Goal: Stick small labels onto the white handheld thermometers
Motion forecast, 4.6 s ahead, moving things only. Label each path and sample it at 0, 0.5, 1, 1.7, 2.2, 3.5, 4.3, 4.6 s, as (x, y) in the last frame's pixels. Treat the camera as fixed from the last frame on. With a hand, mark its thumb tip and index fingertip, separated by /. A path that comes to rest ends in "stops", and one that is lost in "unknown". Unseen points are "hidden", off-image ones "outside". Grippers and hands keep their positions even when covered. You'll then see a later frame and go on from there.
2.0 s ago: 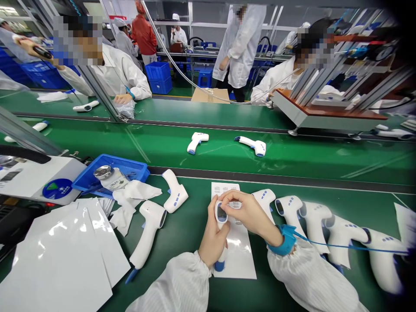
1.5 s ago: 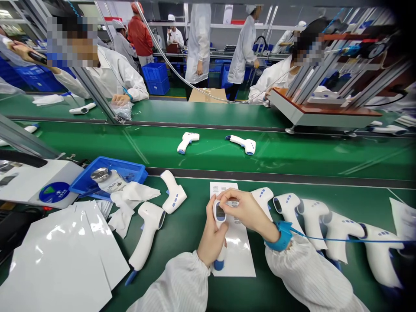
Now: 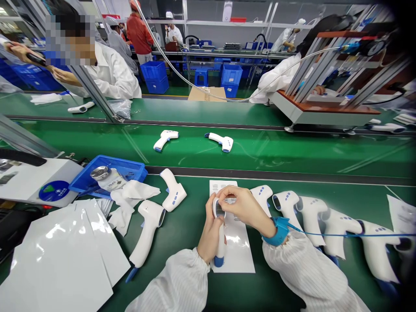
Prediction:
white handheld thermometer: (220, 230) (215, 223) (215, 227) (212, 219) (229, 152) (206, 145) stops
white handheld thermometer: (222, 141) (222, 141) (222, 141) (222, 141) (222, 141) (203, 220) stops
left hand: (221, 212)/(215, 194) (213, 203)/(212, 193) (213, 206)/(209, 193) (226, 227)/(208, 191) (217, 216)/(208, 189) (213, 205)/(200, 187) (213, 203)/(202, 186) (214, 202)/(203, 184)
right hand: (223, 202)/(220, 204) (224, 197)/(224, 201) (222, 208)/(226, 202) (212, 219)/(209, 195) (229, 164)/(229, 159) (224, 212)/(219, 211) (218, 210)/(215, 212) (219, 226)/(217, 230)

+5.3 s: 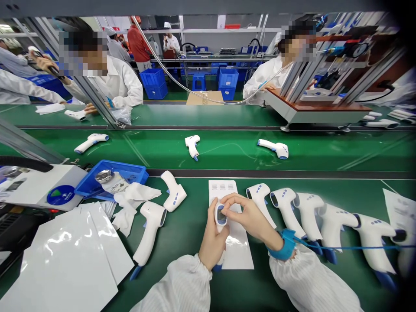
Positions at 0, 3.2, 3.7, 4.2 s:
white handheld thermometer: (220, 227) (217, 228) (216, 230) (212, 224)
right hand: (224, 210)/(226, 213) (222, 207)/(222, 209) (226, 199)/(224, 203) (222, 211)/(226, 215)

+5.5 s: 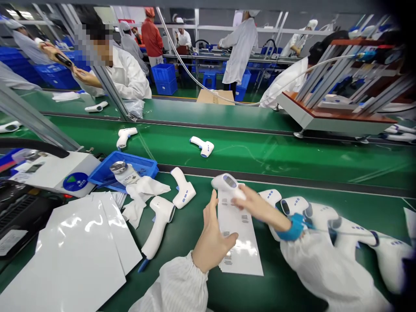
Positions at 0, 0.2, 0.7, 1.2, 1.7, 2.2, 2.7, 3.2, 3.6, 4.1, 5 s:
white handheld thermometer: (229, 188) (239, 152) (242, 144) stops
white handheld thermometer: (203, 146) (203, 146) (191, 142) (211, 222) (217, 228) (216, 226) (233, 236) (235, 235) (236, 235) stops
left hand: (235, 233)/(215, 193) (226, 219)/(226, 204) (215, 209)/(217, 206) (210, 211)/(214, 192) (225, 219)/(209, 194) (224, 216)/(210, 194) (241, 228)/(227, 204) (238, 234)/(227, 205) (238, 235)/(227, 205) (239, 235)/(227, 205) (233, 227)/(226, 205)
right hand: (234, 197)/(231, 191) (238, 161)/(240, 153) (191, 144)/(196, 142) (219, 209)/(210, 192) (231, 228)/(226, 231) (228, 238)/(227, 242) (238, 223)/(238, 226) (236, 216)/(237, 219) stops

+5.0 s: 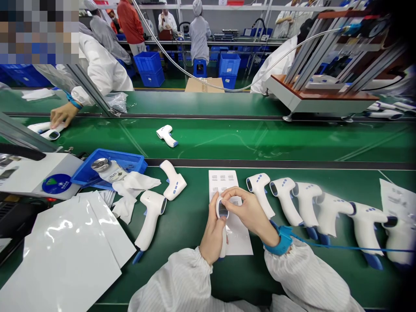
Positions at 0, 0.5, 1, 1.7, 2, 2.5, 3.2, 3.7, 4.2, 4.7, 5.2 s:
white handheld thermometer: (222, 221) (222, 222) (220, 219) (217, 226) (220, 228) (221, 206) (225, 138) stops
white handheld thermometer: (173, 180) (173, 180) (173, 180) (173, 180) (173, 180) (173, 180) (184, 178) (219, 207) (217, 219) stops
left hand: (223, 213)/(216, 193) (222, 209)/(218, 194) (218, 203)/(218, 193) (224, 211)/(218, 195) (229, 230)/(218, 194) (215, 220)/(207, 181) (172, 178)/(179, 172) (226, 210)/(210, 181) (226, 208)/(212, 190) (227, 207)/(214, 188) (227, 208)/(216, 187)
right hand: (224, 200)/(225, 203) (224, 201)/(224, 203) (227, 201)/(230, 205) (224, 204)/(227, 195) (223, 198)/(219, 196) (216, 201)/(213, 196) (206, 181)/(207, 165) (221, 197)/(211, 183) (240, 203)/(236, 200) (237, 197)/(235, 200) (234, 234)/(237, 239)

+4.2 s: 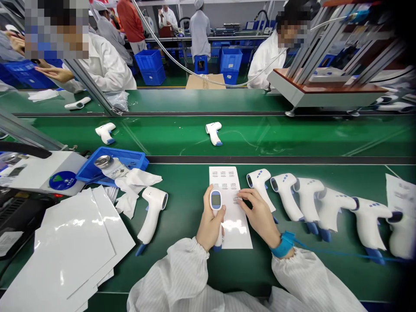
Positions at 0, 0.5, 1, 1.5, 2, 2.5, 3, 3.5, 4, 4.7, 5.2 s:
left hand: (225, 203)/(211, 185) (226, 202)/(214, 184) (226, 202)/(215, 183) (227, 205)/(215, 183) (225, 206)/(214, 183) (226, 206)/(215, 183) (225, 206)/(215, 184) (219, 202)/(213, 185) (219, 200)/(212, 185) (226, 214)/(209, 183) (228, 215)/(215, 185)
right hand: (240, 198)/(236, 195) (236, 193)/(235, 195) (233, 227)/(236, 232) (222, 196)/(223, 198) (220, 192)/(221, 194) (220, 192)/(221, 194) (220, 192)/(220, 194) (220, 191)/(221, 193) (217, 193)/(216, 188) (212, 205)/(210, 189) (222, 197)/(222, 190)

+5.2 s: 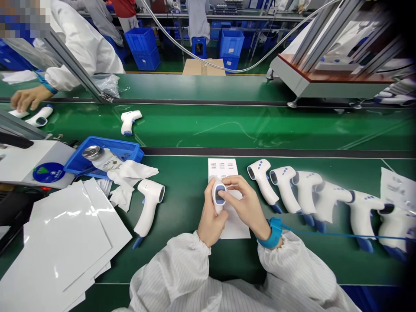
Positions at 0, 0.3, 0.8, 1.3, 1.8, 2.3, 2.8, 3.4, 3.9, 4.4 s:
white handheld thermometer: (219, 203) (216, 205) (223, 138) (202, 121) stops
white handheld thermometer: (148, 208) (148, 208) (143, 201) (167, 204) (204, 210) (205, 211) (178, 195) (158, 206) stops
white handheld thermometer: (262, 179) (262, 179) (262, 179) (262, 179) (262, 179) (262, 179) (262, 179) (262, 179) (262, 163) (201, 190)
small clear label: hidden hidden (218, 231) (218, 231) (218, 231) (225, 252) (223, 223) (257, 261) (260, 256) (253, 250)
left hand: (227, 208)/(214, 178) (229, 213)/(217, 179) (168, 206)/(157, 183) (176, 202)/(161, 178) (212, 206)/(201, 182) (215, 210)/(203, 182) (189, 205)/(180, 181) (282, 187)/(260, 183) (263, 172)/(258, 172) (218, 189)/(203, 161)
right hand: (222, 191)/(222, 184) (217, 200)/(216, 177) (225, 152)/(226, 141) (219, 205)/(215, 204) (221, 222)/(217, 224) (228, 247)/(231, 249) (227, 219)/(229, 224) (263, 261)/(272, 268) (266, 257)/(275, 263) (258, 250)/(265, 255)

